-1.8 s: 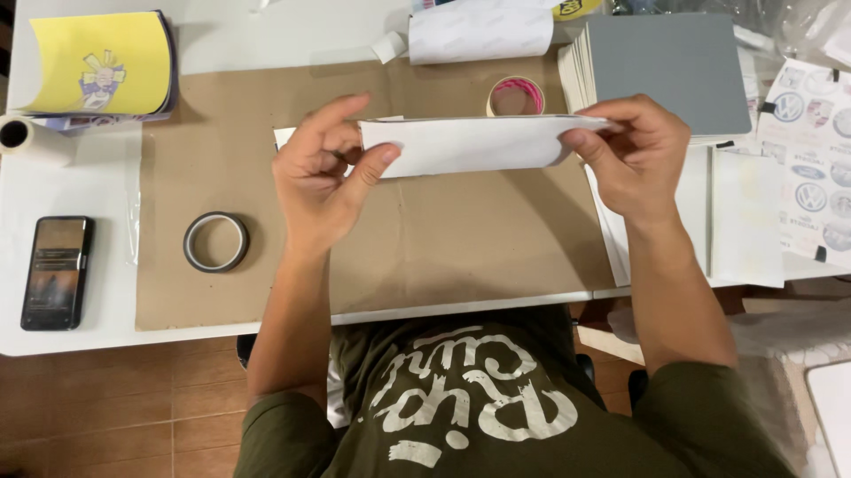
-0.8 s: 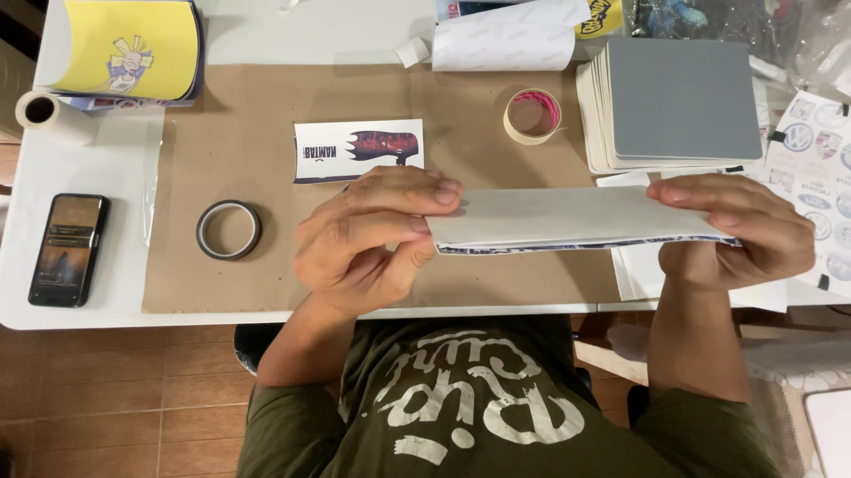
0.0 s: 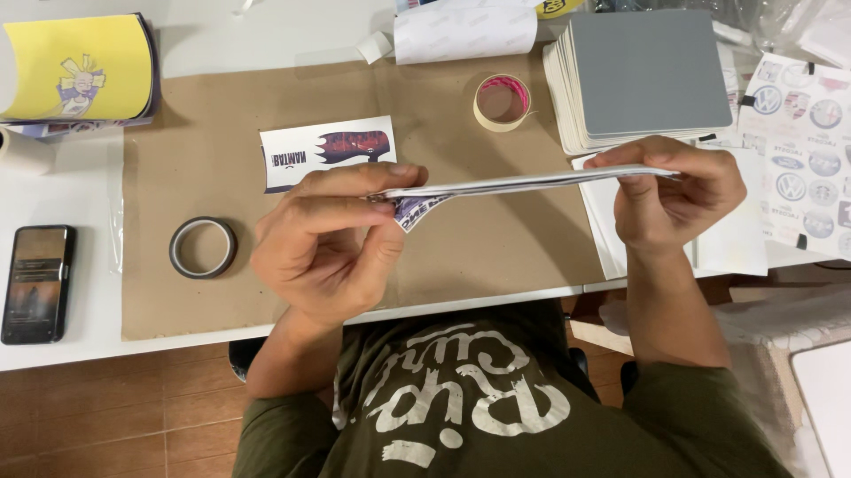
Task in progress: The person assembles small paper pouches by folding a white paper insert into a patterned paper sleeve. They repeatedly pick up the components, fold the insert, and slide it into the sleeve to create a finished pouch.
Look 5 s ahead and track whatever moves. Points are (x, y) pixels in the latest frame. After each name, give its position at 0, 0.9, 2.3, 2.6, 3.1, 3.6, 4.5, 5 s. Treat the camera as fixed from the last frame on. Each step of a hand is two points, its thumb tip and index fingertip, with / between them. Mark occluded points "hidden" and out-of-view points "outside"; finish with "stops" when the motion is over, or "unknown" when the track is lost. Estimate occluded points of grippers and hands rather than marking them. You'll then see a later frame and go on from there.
stack of white inserts and patterned paper: (521, 183) (507, 170) (403, 157) (341, 120) (355, 130) (401, 159) (401, 178) (406, 186)
white rectangular paper sheet: hidden (484, 209) (446, 202) (538, 74) (494, 216) stops
left hand: (395, 213)/(385, 212) (421, 196)/(330, 132) (446, 188)/(428, 191) (398, 149)/(391, 153) (398, 167)/(385, 198) (432, 201)/(419, 187) (418, 207)/(426, 191) (418, 222)/(436, 213)
right hand: (633, 168)/(651, 163) (621, 151)/(644, 142) (562, 170)/(594, 142) (625, 105)/(641, 100) (541, 127)/(558, 94) (460, 148)/(488, 143) (454, 155)/(479, 157) (458, 155)/(489, 158)

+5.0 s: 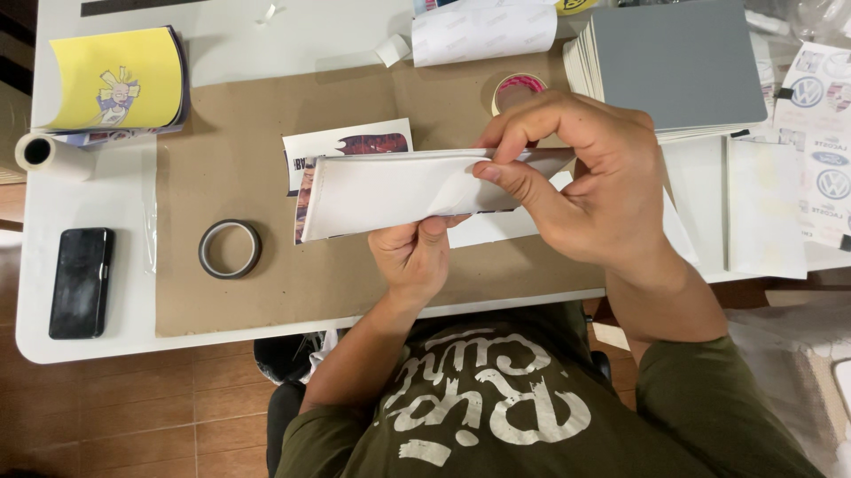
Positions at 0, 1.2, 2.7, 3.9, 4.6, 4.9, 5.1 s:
stack of white inserts and patterned paper: (423, 190) (422, 200) (413, 182) (408, 137) (468, 149) (473, 149) (481, 145)
left hand: (435, 225)/(454, 215) (440, 233)/(456, 225) (395, 199)/(376, 166) (369, 157)/(382, 155) (372, 186)/(364, 169) (377, 192)/(383, 185) (384, 191)/(389, 173)
right hand: (475, 159)/(505, 162) (478, 173)/(503, 173) (513, 168)/(563, 112) (523, 159)/(577, 118) (575, 134)/(632, 103) (585, 123)/(638, 89) (586, 117)/(636, 85)

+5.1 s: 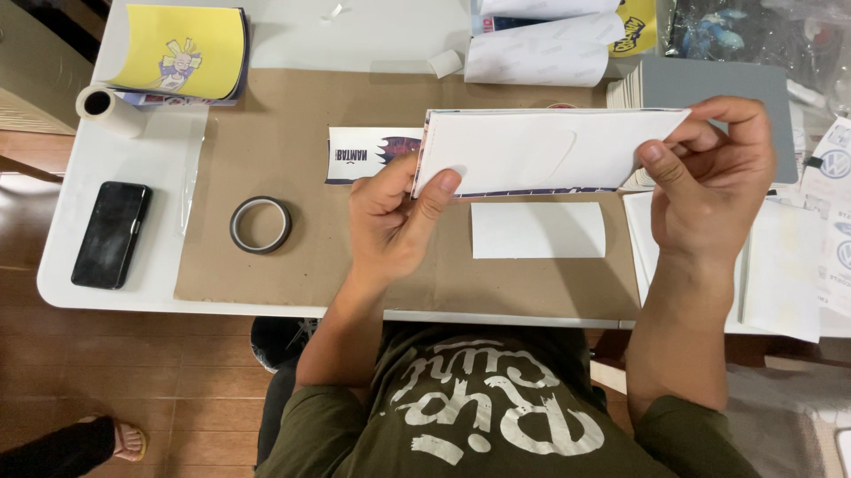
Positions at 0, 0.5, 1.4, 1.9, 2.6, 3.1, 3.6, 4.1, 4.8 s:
stack of white inserts and patterned paper: (543, 151) (532, 145) (529, 141) (530, 149) (516, 151) (514, 149) (513, 142) (516, 143) (525, 162)
left hand: (449, 178)/(454, 163) (447, 173)/(452, 149) (450, 185)/(416, 114) (435, 178)/(428, 133) (419, 172)/(417, 146) (418, 162)/(416, 163) (415, 159)/(415, 152) (416, 158)/(419, 159) (437, 171)/(431, 188)
right hand: (643, 142)/(696, 119) (633, 140)/(678, 112) (627, 148)/(672, 117) (631, 148)/(681, 114) (627, 158)/(677, 130) (627, 157)/(672, 128) (624, 151)/(668, 125) (624, 152)/(669, 125) (633, 154)/(672, 121)

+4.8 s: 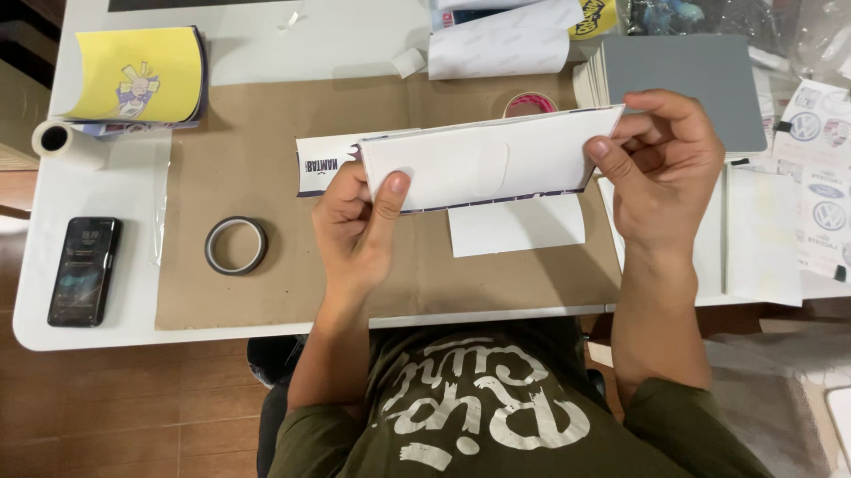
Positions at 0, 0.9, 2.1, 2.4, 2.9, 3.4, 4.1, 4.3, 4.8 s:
stack of white inserts and patterned paper: (487, 159) (476, 156) (494, 185) (499, 184) (497, 201) stops
left hand: (398, 178)/(394, 195) (395, 156)/(400, 176) (393, 184)/(394, 206) (457, 236)/(444, 205) (463, 224)/(461, 202) (461, 228)/(455, 210) (462, 225)/(451, 210) (466, 230)/(453, 211) (421, 198)/(416, 183)
right hand: (594, 140)/(630, 103) (586, 147)/(608, 120) (570, 183)/(578, 163) (582, 180)/(593, 162) (573, 199)/(582, 191) (575, 200)/(582, 191) (569, 196)/(584, 183) (578, 195)/(591, 182) (570, 195)/(569, 198)

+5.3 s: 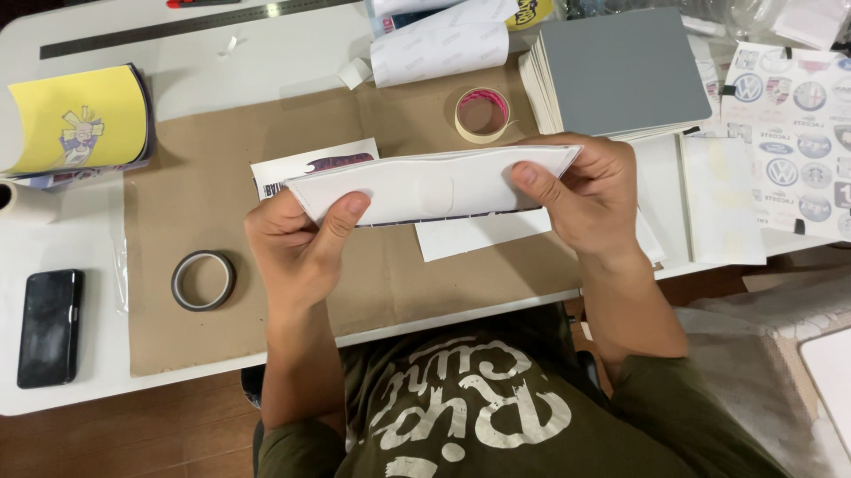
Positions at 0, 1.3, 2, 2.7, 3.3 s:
stack of white inserts and patterned paper: (435, 186) (375, 107) (346, 113) (378, 135) (394, 134)
white rectangular paper sheet: (483, 232) (483, 232) (452, 148) (377, 102) (372, 108)
left hand: (356, 197)/(352, 185) (379, 127)/(369, 115) (362, 117)/(348, 103) (400, 132)/(398, 115) (401, 138)/(409, 131)
right hand: (520, 168)/(516, 157) (458, 161)/(475, 134) (480, 148)/(468, 92) (433, 83)/(421, 63) (423, 83)/(404, 75)

